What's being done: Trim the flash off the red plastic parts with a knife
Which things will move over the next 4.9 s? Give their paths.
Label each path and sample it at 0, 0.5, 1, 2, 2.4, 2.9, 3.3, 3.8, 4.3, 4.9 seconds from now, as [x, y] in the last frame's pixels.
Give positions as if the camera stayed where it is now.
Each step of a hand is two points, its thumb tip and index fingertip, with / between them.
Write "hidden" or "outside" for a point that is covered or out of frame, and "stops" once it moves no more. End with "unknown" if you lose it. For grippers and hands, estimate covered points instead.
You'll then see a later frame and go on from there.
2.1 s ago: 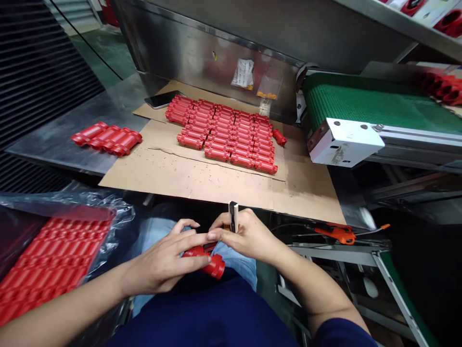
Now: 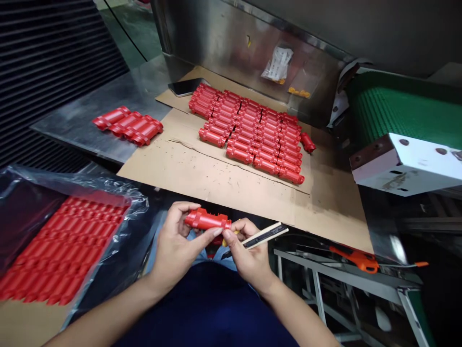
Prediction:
red plastic part: [208, 221] [211, 229] [203, 222] [203, 224] [204, 225] [202, 227] [205, 237] [198, 224] [204, 232] [205, 234]
cream and black utility knife: [256, 239] [262, 265] [274, 250] [258, 290] [261, 289] [277, 279] [256, 301] [260, 288] [257, 285] [254, 291]
left hand: [215, 224]/[200, 208] [189, 202]/[192, 206] [203, 221]/[199, 201] [203, 217]/[201, 204] [202, 217]/[203, 205] [201, 218]/[207, 205] [208, 219]/[222, 211] [199, 228]/[186, 215] [209, 238]/[201, 229] [212, 240]/[203, 234]
right hand: [226, 228]/[228, 235] [226, 244]/[227, 250] [241, 232]/[239, 236] [224, 271]/[220, 258] [227, 273]/[220, 259] [241, 261]/[236, 249] [217, 282]/[207, 271] [231, 257]/[225, 244] [225, 255]/[221, 243] [224, 254]/[218, 242]

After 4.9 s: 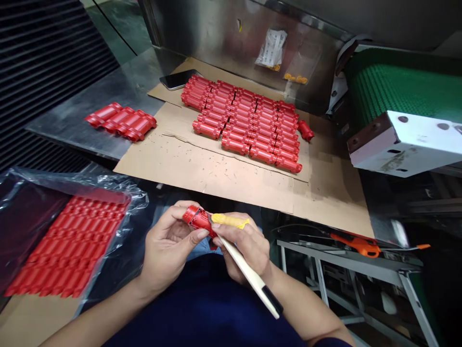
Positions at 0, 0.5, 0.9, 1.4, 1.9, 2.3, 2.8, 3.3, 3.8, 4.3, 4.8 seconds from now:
red plastic part: [201, 223] [207, 228] [204, 218] [201, 217] [202, 217] [203, 217] [207, 228] [209, 232] [209, 233] [208, 233] [206, 228]
cream and black utility knife: [248, 273] [272, 252] [262, 217] [254, 274] [252, 274] [243, 290] [249, 279] [250, 275] [250, 277] [250, 289] [250, 286]
left hand: [208, 228]/[199, 222] [204, 228]/[197, 207] [193, 222]/[210, 206] [197, 209]/[205, 197] [198, 210]/[206, 199] [200, 208]/[206, 199] [214, 212]/[226, 206] [215, 218]/[231, 212] [215, 219]/[230, 214] [215, 218]/[226, 213] [211, 213]/[221, 207]
right hand: [220, 240]/[212, 228] [237, 224]/[232, 217] [222, 223]/[228, 229] [219, 258]/[212, 244] [214, 258]/[206, 246] [216, 251]/[203, 246] [207, 266]/[199, 251] [204, 263]/[192, 248] [210, 262]/[202, 253] [209, 260]/[196, 248] unknown

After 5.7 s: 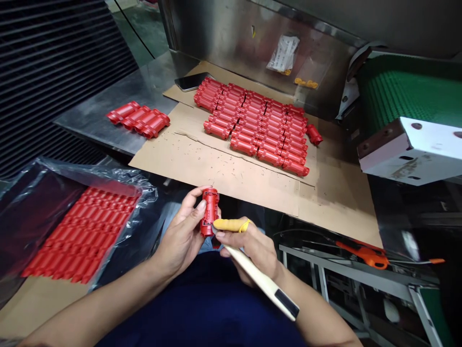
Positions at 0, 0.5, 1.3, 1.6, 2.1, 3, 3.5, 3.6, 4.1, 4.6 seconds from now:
cream and black utility knife: [256, 275] [258, 276] [271, 264] [264, 262] [267, 266] [272, 267] [273, 266] [277, 248] [272, 259] [267, 266]
left hand: [208, 200]/[210, 190] [207, 200]/[209, 189] [208, 201]/[211, 188] [209, 210]/[202, 186] [213, 217]/[205, 192] [210, 217]/[201, 192] [210, 217]/[201, 190] [211, 217]/[201, 190] [207, 216]/[200, 190] [211, 214]/[206, 191]
right hand: [224, 249]/[217, 237] [222, 251]/[215, 239] [233, 269]/[227, 258] [238, 233]/[234, 219] [236, 237]/[230, 225] [239, 241]/[234, 230] [238, 235]/[231, 227] [241, 232]/[238, 223] [237, 238]/[232, 226] [235, 236]/[227, 225]

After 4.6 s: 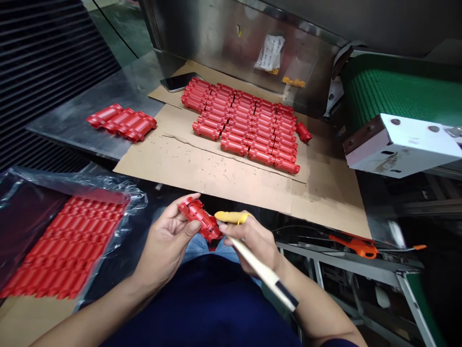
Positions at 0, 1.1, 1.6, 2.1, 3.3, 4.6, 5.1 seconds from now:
red plastic part: [200, 218] [206, 224] [206, 226] [204, 223] [203, 225] [155, 139] [150, 131]
cream and black utility knife: [258, 267] [251, 255] [250, 259] [255, 267] [269, 244] [274, 226] [282, 227]
left hand: [202, 218]/[196, 195] [205, 226]/[201, 202] [209, 230]/[203, 207] [210, 231]/[200, 207] [205, 228]/[200, 201] [172, 152]/[158, 137] [195, 118]/[197, 112]
right hand: [227, 239]/[217, 229] [221, 234]/[215, 221] [219, 237]/[212, 224] [224, 236]/[218, 226] [233, 230]/[226, 225] [242, 222]/[244, 230] [246, 223]/[251, 228]

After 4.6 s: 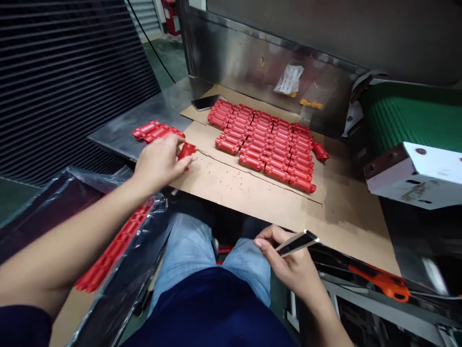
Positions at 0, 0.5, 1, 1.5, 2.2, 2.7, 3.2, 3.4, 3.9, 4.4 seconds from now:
red plastic part: [217, 121] [222, 121] [229, 158] [241, 232] [234, 227] [233, 227] stops
cream and black utility knife: [289, 247] [297, 248] [311, 246] [281, 243] [272, 273] [278, 292] [274, 289] [276, 288] [274, 288] [286, 287]
left hand: [197, 164]/[187, 151] [218, 136]/[220, 130] unknown
right hand: [257, 238]/[257, 246] [260, 239]/[265, 246] [272, 227]/[267, 229] [249, 235]/[253, 238] [241, 243]/[239, 252] [249, 270]/[246, 254] [242, 269]/[239, 255] [244, 270]/[241, 255] [241, 271]/[238, 256] [258, 253]/[255, 243]

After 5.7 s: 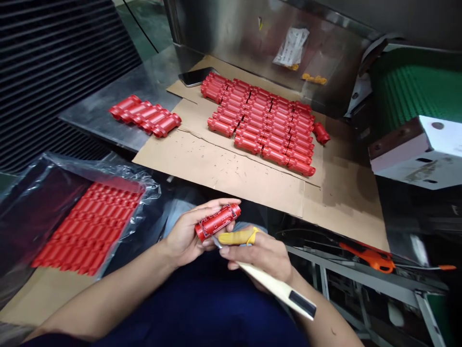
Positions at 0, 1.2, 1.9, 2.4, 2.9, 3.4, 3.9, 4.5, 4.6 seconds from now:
red plastic part: [218, 221] [219, 220] [211, 210] [215, 217] [216, 218] [215, 219] [221, 224] [216, 225] [215, 213]
cream and black utility knife: [267, 281] [278, 313] [270, 274] [261, 269] [261, 274] [265, 272] [282, 259] [274, 217] [273, 223]
left hand: [221, 205]/[237, 202] [222, 206]/[235, 204] [212, 216]/[203, 204] [221, 226]/[214, 220] [222, 227]/[216, 219] [222, 227]/[215, 221] [220, 227]/[213, 215] [201, 206]/[228, 205] [202, 218]/[218, 198]
right hand: [227, 264]/[220, 251] [220, 298]/[212, 288] [242, 242]/[237, 228] [231, 241]/[226, 227] [233, 241]/[228, 228] [234, 242]/[230, 229] [245, 234]/[244, 221] [234, 221]/[238, 223] [233, 224]/[238, 229]

